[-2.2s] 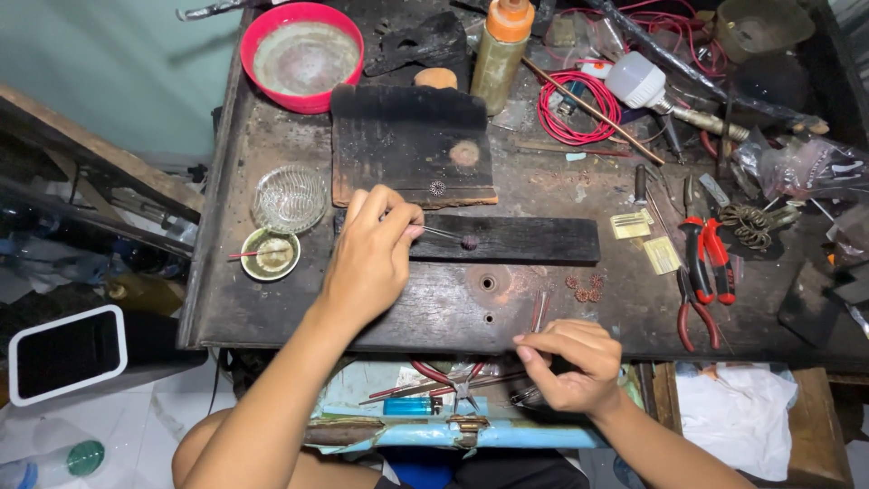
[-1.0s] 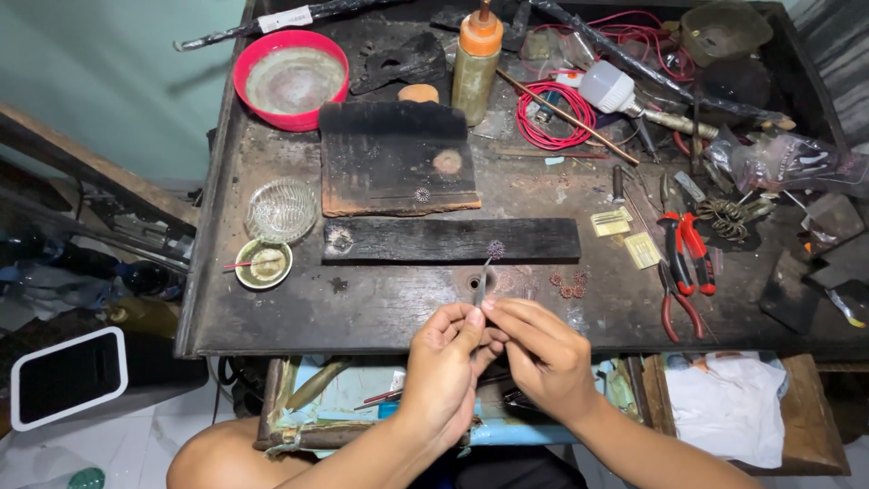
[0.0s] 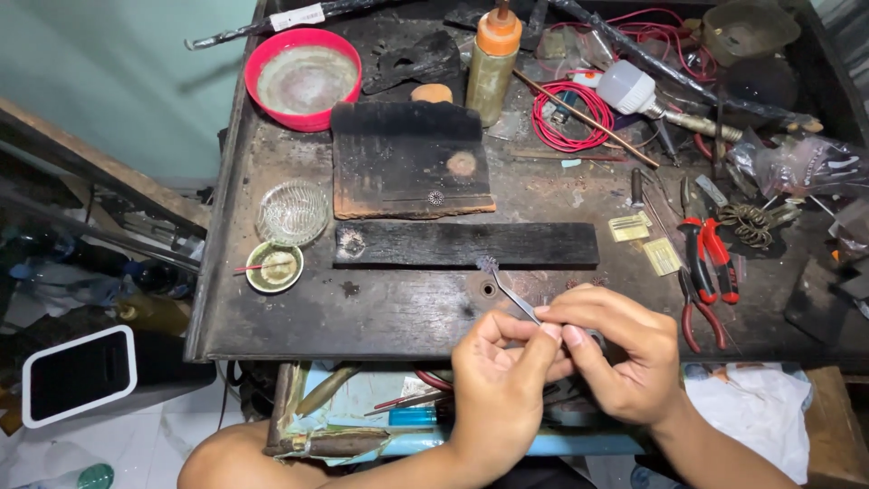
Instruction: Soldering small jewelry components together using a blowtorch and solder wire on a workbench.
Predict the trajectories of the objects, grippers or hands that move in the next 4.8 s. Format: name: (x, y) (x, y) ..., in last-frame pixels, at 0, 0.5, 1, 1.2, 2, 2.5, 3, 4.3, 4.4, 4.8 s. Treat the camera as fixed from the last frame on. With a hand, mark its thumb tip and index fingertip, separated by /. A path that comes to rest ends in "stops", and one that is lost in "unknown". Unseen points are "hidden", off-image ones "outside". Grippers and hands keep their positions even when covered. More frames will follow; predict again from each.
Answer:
metal tweezers: (527, 308) (535, 319) (534, 319) (533, 319) (416, 238) (421, 237) (422, 237) (457, 327) (446, 309) (419, 239)
small beaded metal jewelry piece: (486, 264) (491, 273) (492, 276) (491, 276) (461, 248) stops
left hand: (550, 325)/(539, 336) (559, 338)/(546, 347) (562, 340)/(549, 349) (562, 339)/(550, 350) (394, 231)/(408, 237) (406, 226)/(414, 234) (406, 230)/(413, 236) (456, 332)/(456, 321) (431, 308)/(439, 307) (409, 236)/(414, 237)
right hand: (568, 327)/(544, 316) (579, 338)/(554, 324) (581, 338)/(555, 325) (581, 338)/(555, 327) (518, 317)/(519, 328) (510, 320)/(513, 331) (509, 320)/(512, 334) (494, 339)/(500, 348) stops

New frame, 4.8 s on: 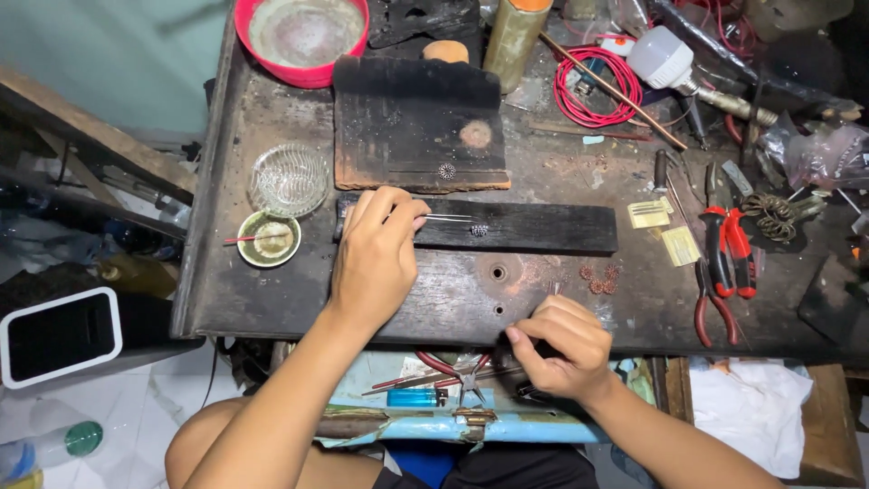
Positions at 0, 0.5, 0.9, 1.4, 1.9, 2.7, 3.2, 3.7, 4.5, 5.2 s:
metal tweezers: (430, 217) (433, 222) (433, 218) (434, 219) (433, 218) (433, 219) (433, 218) (433, 217) (486, 355) (486, 355)
left hand: (420, 214)/(424, 214) (420, 220)/(425, 221) (420, 213)/(425, 218) (422, 215)/(427, 219) (420, 215)/(427, 219) (419, 215)/(426, 218) (419, 215)/(426, 218) (418, 212)/(426, 216) (57, 263)/(51, 271) (114, 443)/(121, 454)
right hand: (508, 324)/(513, 339) (506, 323)/(511, 338) (506, 323)/(511, 338) (506, 322)/(510, 337) (506, 323)/(510, 338) (505, 322)/(509, 337) (503, 323)/(508, 338) (504, 323)/(509, 338) (518, 337)/(518, 348) (439, 468)/(418, 415)

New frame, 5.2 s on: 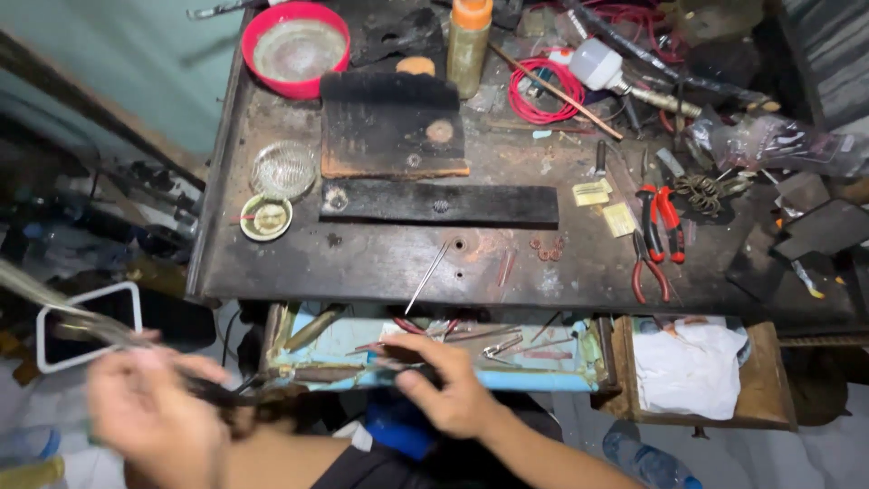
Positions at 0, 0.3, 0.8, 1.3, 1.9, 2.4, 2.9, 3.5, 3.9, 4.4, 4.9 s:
metal tweezers: (428, 276) (428, 276) (428, 276) (428, 276) (428, 276) (428, 276) (428, 276) (503, 208) (481, 218) (496, 213) (469, 212)
slim metal blowtorch: (88, 323) (377, 316) (482, 323) (478, 330) (475, 325) (404, 320) (409, 302) stops
blue lighter: (387, 353) (351, 336) (396, 319) (440, 301) (432, 301) (343, 327) stops
left hand: (147, 352)/(152, 361) (348, 358)/(366, 349) (426, 365)/(402, 360) (425, 263)/(450, 280) (419, 274)/(447, 306) (401, 349)/(399, 331) (410, 340)/(401, 321) (402, 338)/(403, 323) stops
right hand: (400, 376)/(386, 341) (377, 385)/(372, 343) (469, 387)/(463, 352) (464, 406)/(491, 351) (453, 402)/(488, 342) (406, 400)/(420, 330) (418, 301)/(421, 290) (519, 229)/(521, 241) (492, 243)/(503, 253) (518, 237)/(514, 235) (494, 238)/(491, 231)

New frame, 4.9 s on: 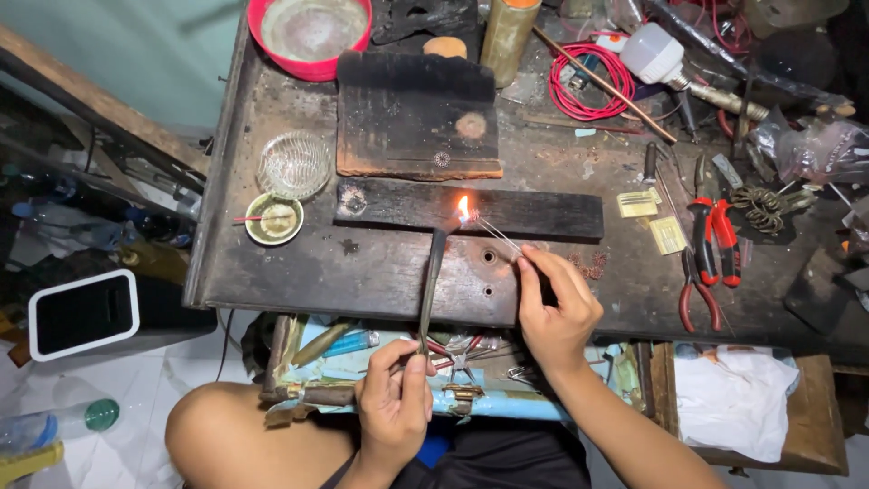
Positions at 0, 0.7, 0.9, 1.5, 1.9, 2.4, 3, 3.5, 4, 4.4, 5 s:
metal tweezers: (511, 244) (497, 244) (496, 244) (498, 244) (498, 244) stops

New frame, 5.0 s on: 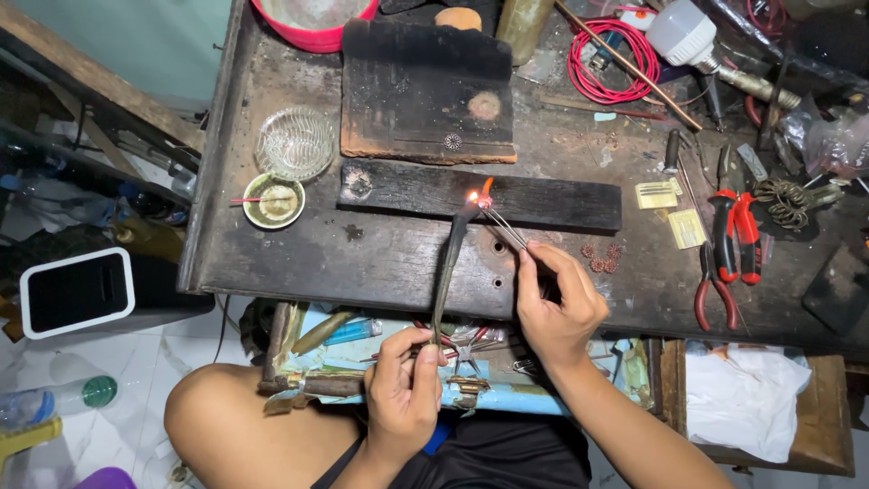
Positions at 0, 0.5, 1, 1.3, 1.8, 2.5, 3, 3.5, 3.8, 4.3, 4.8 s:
metal tweezers: (516, 238) (517, 238) (517, 238) (516, 237) (517, 237) (519, 238) (523, 245) (522, 250) (515, 247) (510, 260) (473, 191)
slim metal blowtorch: (437, 314) (437, 313) (438, 312) (436, 312) (433, 312) (438, 310) (368, 300) (183, 94) hidden hidden hidden
left hand: (431, 354)/(431, 337) (431, 354)/(431, 337) (431, 354)/(431, 337) (429, 354)/(429, 337) (426, 351)/(428, 336) (432, 350)/(432, 333) (369, 357)/(370, 332) (159, 136)/(167, 145) (178, 165)/(167, 163) (520, 287)/(520, 280) (463, 202)/(474, 194)
right hand: (530, 252)/(531, 250) (529, 251)/(532, 250) (530, 252)/(533, 250) (529, 251)/(532, 250) (530, 251)/(532, 250) (529, 252)/(534, 250) (534, 253)/(538, 257) (525, 257)/(534, 264) (519, 260)/(526, 274) (523, 273)/(521, 289) (502, 292)/(511, 277)

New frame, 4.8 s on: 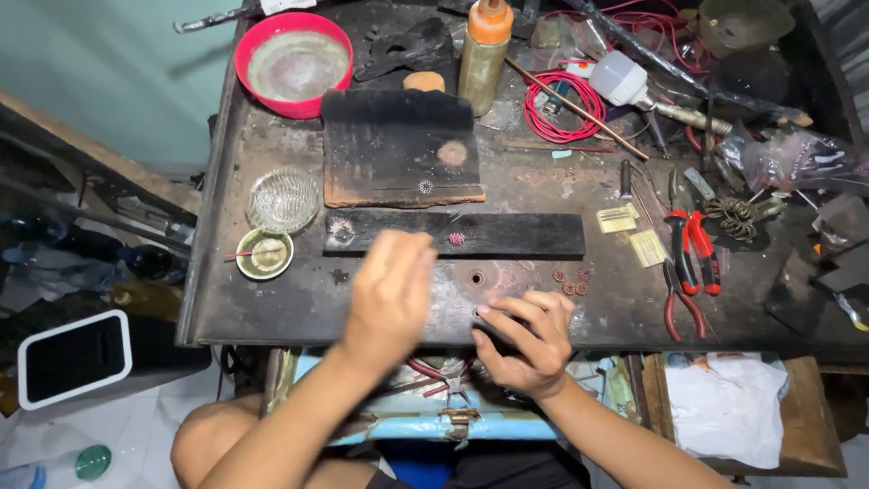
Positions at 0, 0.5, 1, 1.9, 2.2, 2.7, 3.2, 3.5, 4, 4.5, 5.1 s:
metal tweezers: (434, 238) (398, 223) (404, 231) (449, 261) (462, 266) (505, 279) (503, 290) (501, 290) (459, 263) (406, 220) (398, 230)
small beaded metal jewelry piece: (456, 238) (456, 238) (452, 243) (484, 218) (484, 216) (492, 228) (488, 243) (488, 245) (478, 223) (451, 229) (446, 240)
left hand: (426, 249)/(437, 240) (380, 222)/(390, 223) (376, 228)/(391, 229) (434, 279)/(440, 275) (452, 290)/(456, 292) (524, 308)/(519, 326) (518, 323)/(513, 346) (513, 323)/(511, 343) (449, 297)/(459, 297) (388, 216)/(395, 217) (383, 226)/(390, 228)
right hand: (472, 328)/(479, 312) (472, 324)/(479, 317) (473, 325)/(480, 320) (471, 320)/(470, 293) (474, 324)/(474, 282) (526, 317)/(511, 297) (529, 328)/(515, 309) (527, 329)/(516, 311) (487, 339)/(479, 299) (490, 317)/(491, 326) (492, 316)/(496, 326)

